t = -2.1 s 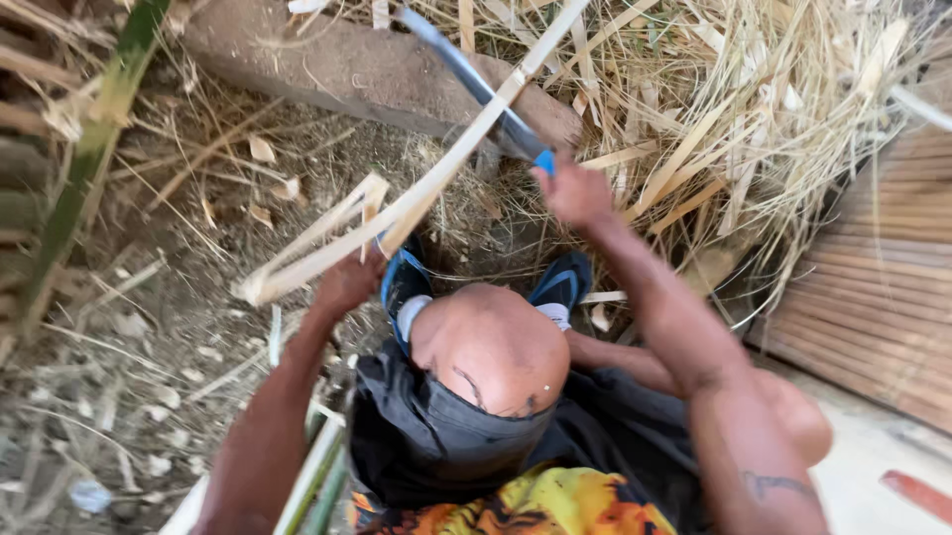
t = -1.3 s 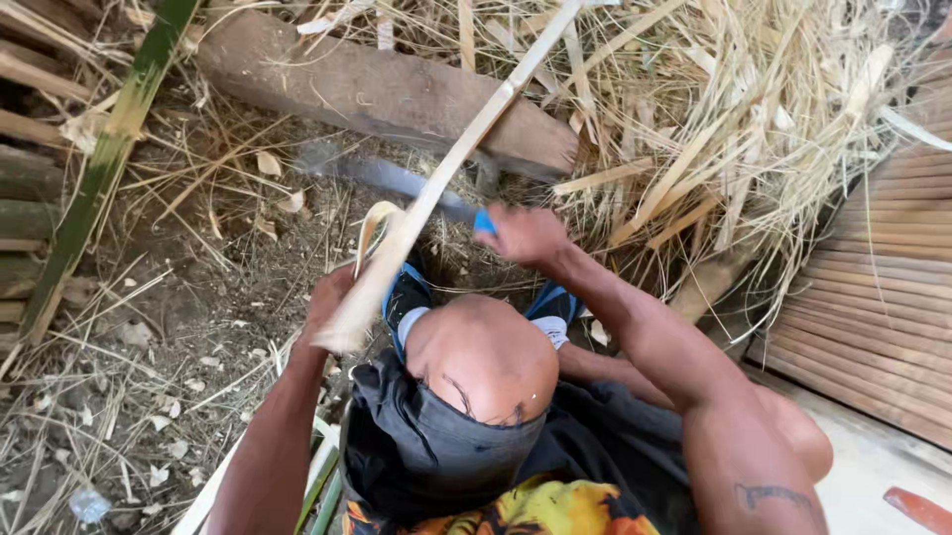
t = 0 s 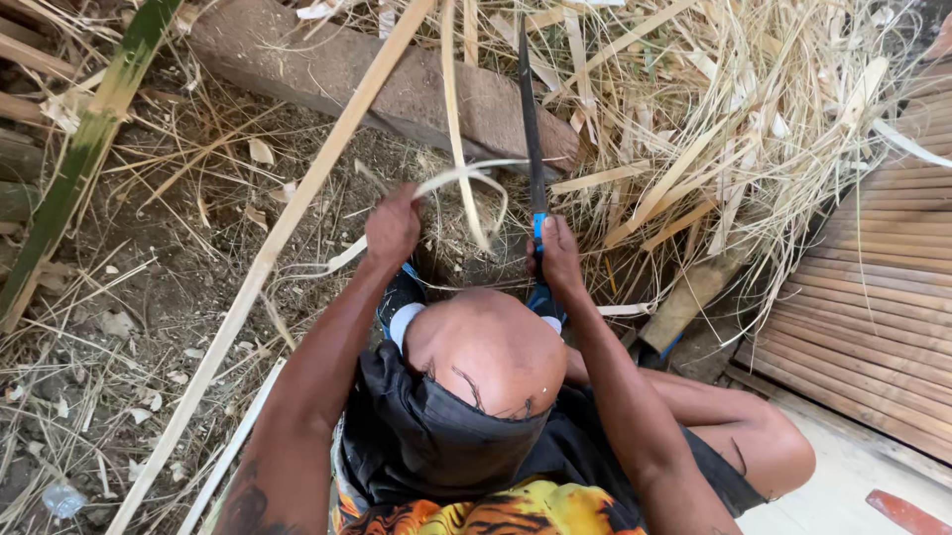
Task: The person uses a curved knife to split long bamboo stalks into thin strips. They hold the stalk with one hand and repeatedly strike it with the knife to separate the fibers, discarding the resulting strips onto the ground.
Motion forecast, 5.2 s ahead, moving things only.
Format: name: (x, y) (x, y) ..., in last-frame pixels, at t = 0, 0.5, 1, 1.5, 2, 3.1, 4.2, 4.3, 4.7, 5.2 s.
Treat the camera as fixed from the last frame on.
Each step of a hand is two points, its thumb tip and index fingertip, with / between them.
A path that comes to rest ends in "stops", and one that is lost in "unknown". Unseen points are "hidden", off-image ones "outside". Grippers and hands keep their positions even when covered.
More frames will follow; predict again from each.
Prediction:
curved knife with blue handle: (533, 141) (537, 143) (506, 158) (512, 157) (528, 154) (510, 145) (430, 166) (406, 210) (496, 104) (489, 110)
long green-backed bamboo slat: (275, 241) (275, 241) (275, 241) (275, 241) (275, 241) (275, 241) (402, 190) (415, 181) (404, 212) (391, 213)
thin pale bent bamboo peeling: (454, 175) (481, 172) (457, 147) (544, 31) (464, 135) (740, 50) stops
left hand: (424, 199)/(417, 190) (487, 181)/(480, 172) (448, 168)/(435, 169) outside (418, 214)/(414, 209) (406, 189)/(404, 160) (382, 220)/(382, 204) (388, 222)/(382, 221) (370, 268)/(365, 256) (360, 262)/(352, 260)
right hand: (547, 221)/(539, 231) (535, 230)/(535, 228) (528, 219)/(534, 221) (527, 241)/(525, 257) (522, 247)/(515, 256) (523, 209)/(515, 206) (485, 234)/(504, 234) (472, 253)/(492, 230) (535, 177)/(558, 182) (535, 182)/(558, 192)

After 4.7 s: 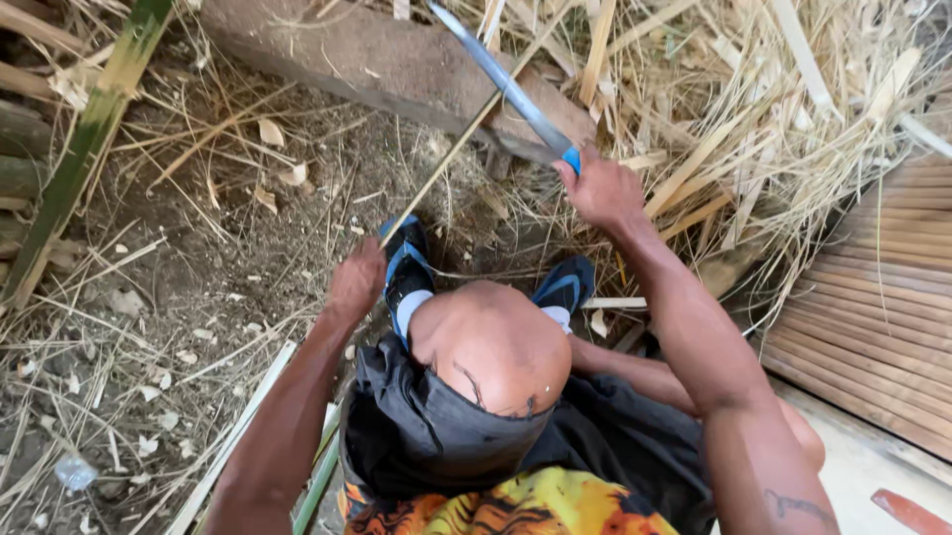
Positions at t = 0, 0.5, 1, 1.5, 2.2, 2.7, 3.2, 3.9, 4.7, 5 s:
curved knife with blue handle: (513, 92) (505, 98) (467, 129) (466, 138) (609, 79) (446, 177) (424, 215) (414, 196) (536, 76) (505, 92)
long green-backed bamboo slat: (416, 201) (403, 201) (399, 200) (392, 212) (380, 223) (407, 201) (385, 226) (392, 184) (371, 230) (345, 249)
left hand: (380, 256)/(374, 244) (369, 249)/(361, 247) (373, 240)/(371, 234) (371, 250)/(371, 259) (349, 269)/(335, 259) (385, 246)/(371, 245) (359, 270)/(352, 260) (375, 221)/(370, 226) (346, 277)/(337, 271) (311, 286)/(313, 278)
right hand: (550, 168)/(573, 174) (550, 173)/(573, 184) (519, 205)/(542, 200) (521, 202)/(547, 198) (603, 150)/(614, 161) (507, 233)/(530, 222) (496, 241)/(519, 232) (489, 240)/(499, 203) (569, 147)/(576, 155) (551, 163)/(578, 164)

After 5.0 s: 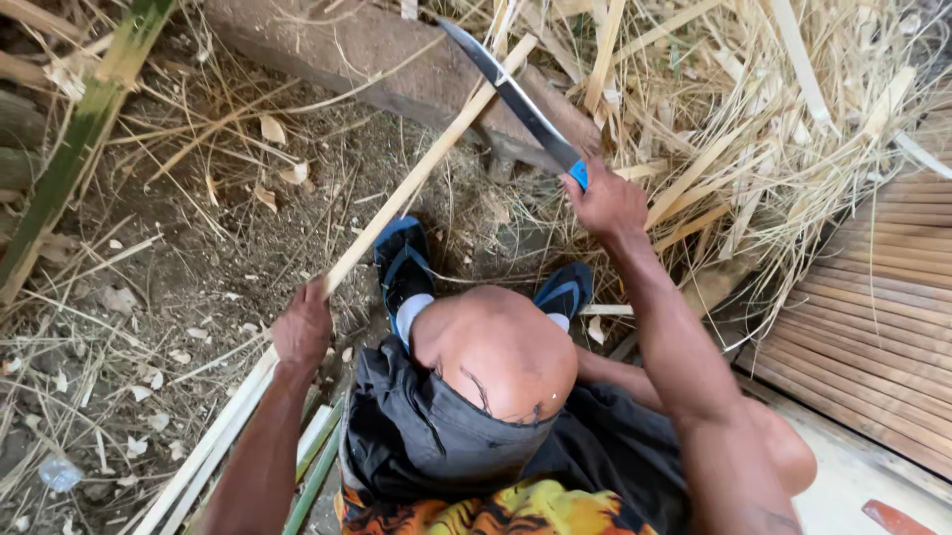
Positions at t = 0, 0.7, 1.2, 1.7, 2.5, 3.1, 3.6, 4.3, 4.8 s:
curved knife with blue handle: (521, 104) (457, 93) (555, 50) (467, 88) (500, 29) (476, 4) (455, 60) (418, 187) (586, 183)
long green-backed bamboo slat: (354, 253) (291, 245) (263, 265) (183, 258) outside (192, 372) (186, 383) (128, 111) (391, 106)
left hand: (316, 289)/(319, 281) (264, 282)/(265, 280) (238, 294)/(233, 279) (272, 236)/(270, 224) (31, 154)/outside (328, 233)/(288, 205) (324, 230)/(315, 216) (236, 153)/(229, 128) (357, 227)/(356, 231)
right hand: (563, 176)/(589, 177) (502, 184)/(530, 177) (538, 140)/(544, 147) (484, 186)/(482, 195) (480, 152)/(502, 149) (533, 138)/(544, 110) (524, 150)/(529, 116) (471, 271)/(477, 252) (563, 227)/(577, 229)

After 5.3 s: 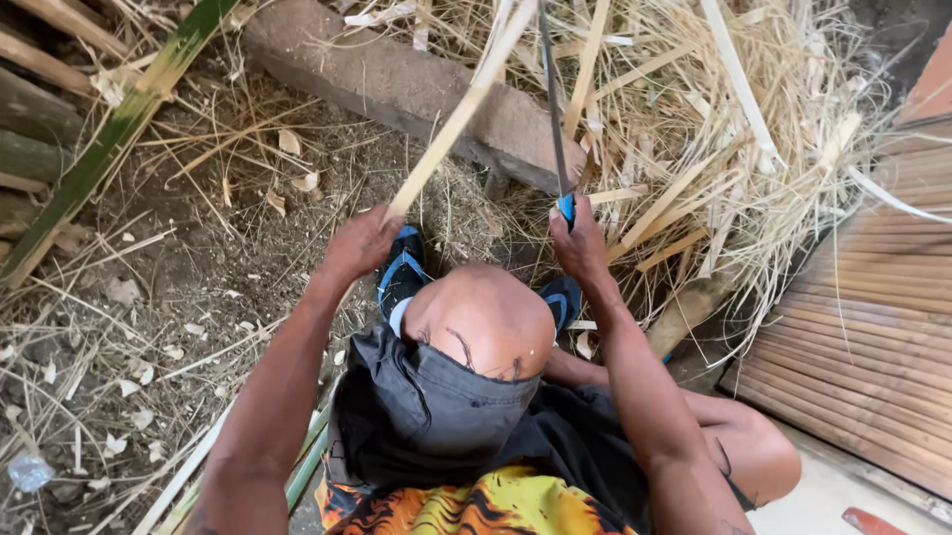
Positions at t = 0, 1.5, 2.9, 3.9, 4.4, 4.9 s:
curved knife with blue handle: (556, 126) (554, 72) (443, 154) (461, 127) (507, 112) (483, 116)
long green-backed bamboo slat: (439, 149) (353, 243) (371, 219) (369, 224) (379, 212) (409, 165)
left hand: (396, 221)/(388, 221) (322, 287)/(315, 297) (344, 263)/(331, 265) (363, 247)/(347, 248) (360, 253)/(356, 251) (407, 185)/(414, 163)
right hand: (554, 212)/(563, 207) (563, 139)/(575, 148) (503, 200)/(524, 197) (511, 189)/(528, 189) (535, 178)/(547, 188) (508, 191)/(528, 195)

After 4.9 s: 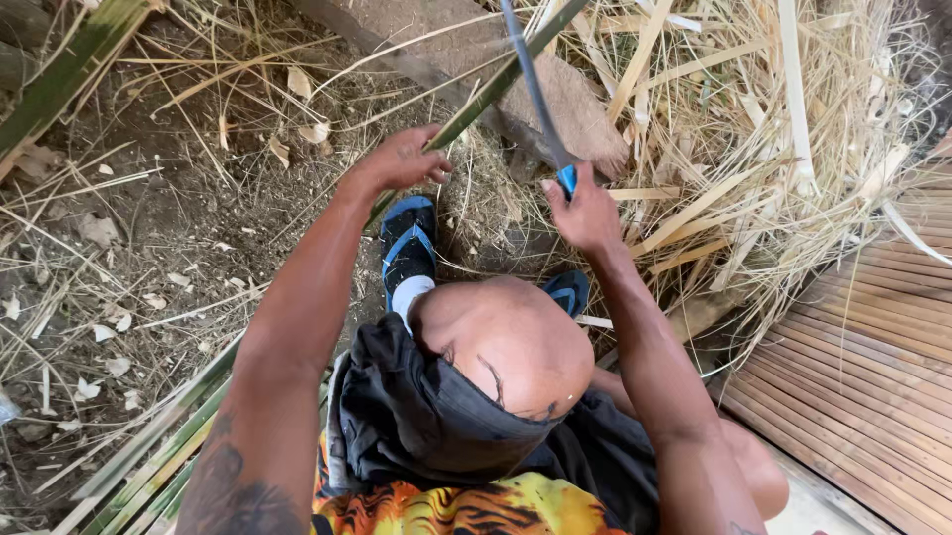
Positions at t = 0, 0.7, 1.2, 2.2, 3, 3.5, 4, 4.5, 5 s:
curved knife with blue handle: (535, 92) (411, 203) (422, 220) (589, 87) (464, 143) (446, 181) (702, 76) (485, 137) (470, 144)
long green-backed bamboo slat: (446, 137) (419, 169) (410, 193) (383, 223) (444, 169) (422, 191) (386, 212) (423, 184) (431, 178)
left hand: (443, 159)/(451, 134) (380, 210)/(362, 218) (374, 238)/(363, 244) (353, 261)/(344, 237) (425, 198)/(422, 204) (393, 219)/(386, 236) (349, 248)/(341, 245) (396, 219)/(380, 219) (404, 205)/(399, 204)
right hand: (551, 180)/(569, 185) (520, 208)/(522, 225) (529, 220)/(550, 213) (611, 161)/(623, 170) (525, 217)/(541, 228) (511, 244)/(518, 215) (668, 143)/(663, 146) (528, 217)/(550, 219) (528, 221)/(544, 224)

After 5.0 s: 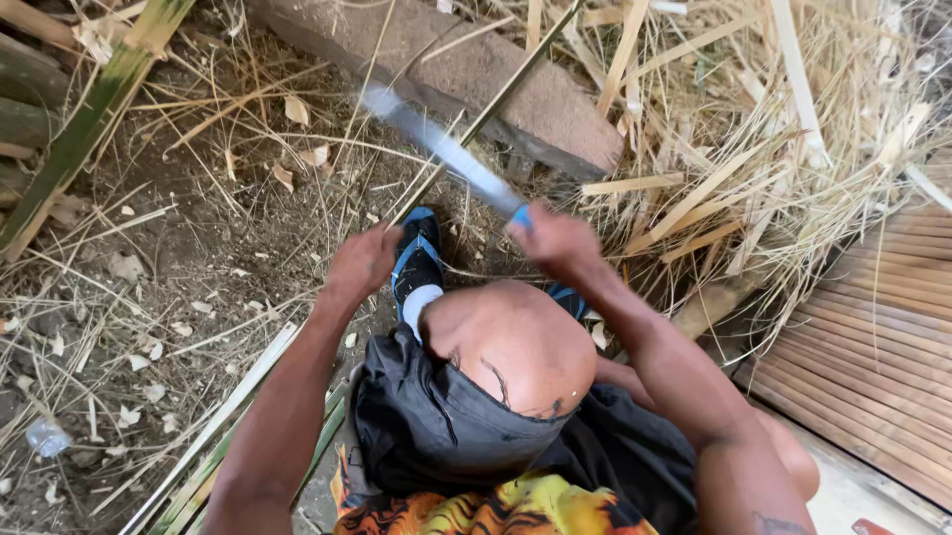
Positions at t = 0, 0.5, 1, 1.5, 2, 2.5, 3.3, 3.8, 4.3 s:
curved knife with blue handle: (454, 156) (586, 85) (561, 97) (530, 106) (448, 215) (499, 138) (459, 213) (431, 234) (543, 107)
long green-backed bamboo slat: (419, 193) (396, 236) (476, 131) (418, 203) (426, 198) (390, 218) (412, 217) (420, 203) (403, 224)
left hand: (395, 223)/(391, 222) (371, 270)/(365, 280) (479, 139)/(473, 137) (399, 246)/(392, 218) (398, 244)/(399, 228) (374, 248)/(361, 249) (390, 251)/(381, 252) (384, 242)/(382, 240) (374, 264)/(366, 254)
right hand: (519, 226)/(537, 228) (603, 159)/(621, 163) (577, 176)/(594, 184) (572, 183)/(598, 177) (535, 217)/(550, 210) (565, 214)/(582, 205) (529, 251)/(550, 233) (532, 234)/(549, 233) (578, 196)/(597, 203)

